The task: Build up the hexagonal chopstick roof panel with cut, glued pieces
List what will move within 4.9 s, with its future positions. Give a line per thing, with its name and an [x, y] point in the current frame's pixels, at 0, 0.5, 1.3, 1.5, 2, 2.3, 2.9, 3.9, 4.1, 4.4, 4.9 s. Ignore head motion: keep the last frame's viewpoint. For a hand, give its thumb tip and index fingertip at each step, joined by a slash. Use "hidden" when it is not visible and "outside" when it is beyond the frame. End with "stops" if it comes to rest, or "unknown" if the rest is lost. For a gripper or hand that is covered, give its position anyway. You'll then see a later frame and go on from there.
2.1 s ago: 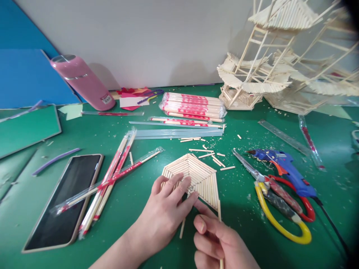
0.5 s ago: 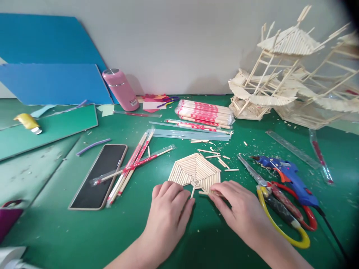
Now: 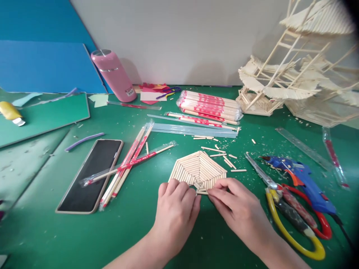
bare wooden chopstick length: [205, 193] [204, 192] [204, 192] [204, 192] [204, 192] [204, 191] [204, 191] [204, 191] [204, 191] [204, 191] [212, 202]
left hand: [198, 194]/[195, 202] [197, 193]/[196, 204] [197, 193]/[197, 205] [196, 193]/[196, 201] [197, 193]/[198, 200] [197, 193]/[197, 203] [197, 194]/[196, 206] [197, 194]/[196, 206] [196, 194]/[196, 205] [196, 194]/[196, 205] [207, 207]/[212, 199]
right hand: [216, 197]/[207, 194] [216, 195]/[209, 199] [216, 193]/[209, 195] [217, 193]/[209, 196] [216, 192]/[209, 196] [217, 193]/[210, 197] [216, 192]/[208, 195] [216, 192]/[209, 196] [216, 192]/[209, 196] [216, 193]/[209, 196] [222, 202]/[215, 206]

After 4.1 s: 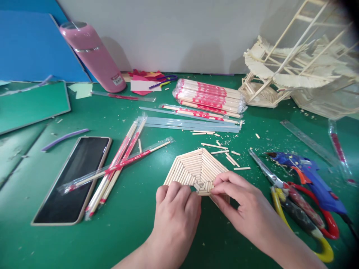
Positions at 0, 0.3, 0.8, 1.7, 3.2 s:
bare wooden chopstick length: [205, 194] [205, 194] [215, 207] [223, 188] [226, 187]
shears with red and yellow handles: [288, 197] [288, 197] [288, 197] [296, 204] hidden
left hand: [197, 197]/[196, 209] [197, 197]/[197, 209] [210, 214]/[215, 203] [202, 210]/[211, 210] [213, 205]/[217, 208]
right hand: [219, 195]/[211, 199] [218, 196]/[211, 200] [227, 208]/[218, 213] [305, 220]/[301, 197] unknown

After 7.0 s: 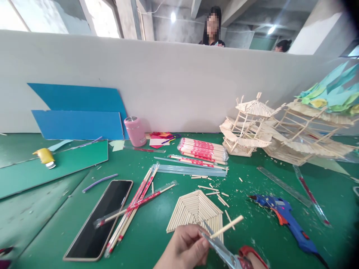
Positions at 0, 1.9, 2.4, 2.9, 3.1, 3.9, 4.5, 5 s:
left hand: [210, 240]/[215, 251] [208, 242]/[215, 254] [208, 244]/[215, 256] [211, 243]/[216, 254] [211, 240]/[217, 249] [211, 250]/outside [211, 245]/[219, 259] [211, 242]/[217, 257]

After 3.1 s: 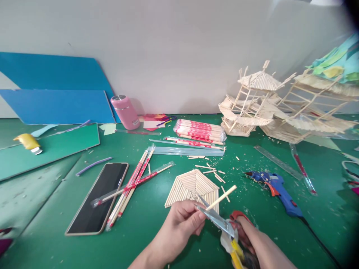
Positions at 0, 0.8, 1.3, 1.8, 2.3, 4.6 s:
bare wooden chopstick length: [218, 200] [220, 209] [217, 203] [216, 201] [194, 183] hidden
shears with red and yellow handles: [233, 234] [235, 239] [234, 238] [235, 239] hidden [268, 216]
left hand: [206, 213]/[211, 220] [206, 222]/[212, 238] [206, 217]/[214, 228] [207, 215]/[212, 226] [195, 196]/[201, 201] unknown
right hand: [230, 237]/[227, 231] [233, 241]/[227, 227] [229, 237]/[225, 238] [235, 260]/[225, 230] unknown

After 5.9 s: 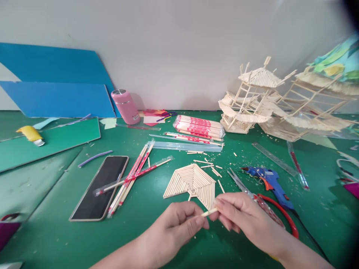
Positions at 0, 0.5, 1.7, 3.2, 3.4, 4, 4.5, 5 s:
bare wooden chopstick length: [212, 211] [212, 207] [213, 184] [201, 177] [210, 184] [222, 209] [218, 204] [222, 206]
shears with red and yellow handles: [261, 205] [261, 205] [258, 207] hidden [253, 207] [251, 200] stops
left hand: [207, 216]/[208, 234] [208, 209]/[209, 226] [214, 186]/[216, 198] [202, 179]/[205, 191] [208, 187]/[210, 202] [217, 211]/[217, 227] [212, 204]/[216, 207] [210, 206]/[212, 216]
right hand: [215, 202]/[216, 226] [216, 201]/[225, 220] [267, 224]/[266, 206] unknown

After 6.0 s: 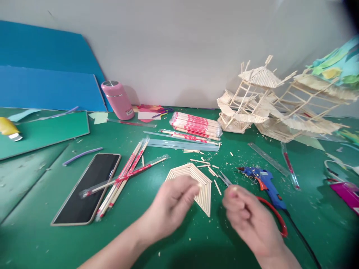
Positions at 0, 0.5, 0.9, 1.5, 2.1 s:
bare wooden chopstick length: [234, 193] [222, 182] [216, 181] [216, 187] [215, 200]
short wooden chopstick piece: [199, 185] [201, 178] [204, 184] [205, 187] [199, 190]
left hand: [198, 190]/[200, 201] [203, 180]/[207, 184] [206, 186]/[209, 192] [208, 189]/[213, 197] [202, 193]/[203, 203]
right hand: [233, 195]/[230, 203] [224, 183]/[216, 183] [215, 184]/[212, 184] [215, 191]/[210, 184] [215, 200]/[210, 198]

